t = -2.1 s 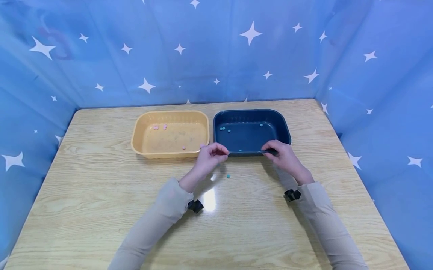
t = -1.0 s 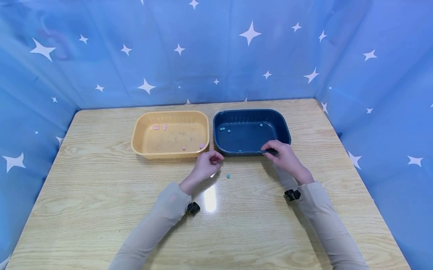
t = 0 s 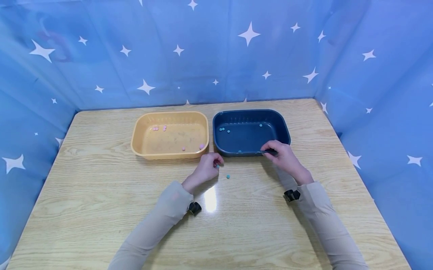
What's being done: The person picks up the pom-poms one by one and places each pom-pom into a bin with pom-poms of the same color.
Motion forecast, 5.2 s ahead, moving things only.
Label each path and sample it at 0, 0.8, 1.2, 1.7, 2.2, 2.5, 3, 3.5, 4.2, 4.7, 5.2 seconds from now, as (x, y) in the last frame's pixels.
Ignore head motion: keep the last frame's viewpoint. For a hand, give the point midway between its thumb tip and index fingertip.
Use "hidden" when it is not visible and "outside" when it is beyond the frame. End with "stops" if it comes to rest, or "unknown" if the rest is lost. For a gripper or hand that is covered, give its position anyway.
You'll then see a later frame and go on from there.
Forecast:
small teal pom-pom: (217, 167) (219, 167) (222, 164) (232, 156) (239, 145) (242, 139) (248, 130) (251, 124) hidden hidden (259, 141)
left hand: (223, 167) (224, 168) (229, 165) (239, 157) (247, 145) (250, 138) (255, 129) (258, 123) (261, 118) (262, 115) (260, 114)

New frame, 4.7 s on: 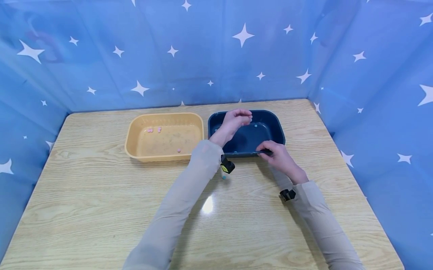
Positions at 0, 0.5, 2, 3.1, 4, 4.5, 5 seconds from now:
left hand: (257, 116) (254, 114) (250, 129) (241, 163) (235, 175) (232, 178) (231, 178)

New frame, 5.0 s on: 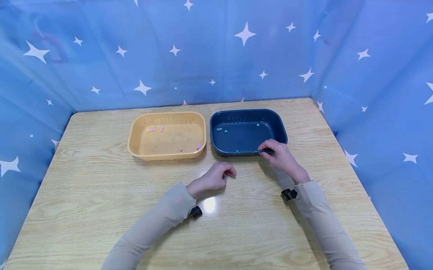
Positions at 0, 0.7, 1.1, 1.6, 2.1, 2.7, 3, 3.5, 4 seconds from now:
small teal pom-pom: (225, 176) (228, 174) (231, 170) (237, 161) (242, 148) (247, 135) (249, 132) (252, 125) (253, 123)
left hand: (233, 177) (236, 175) (240, 172) (247, 163) (251, 149) (256, 135) (257, 130) (260, 124) (260, 121)

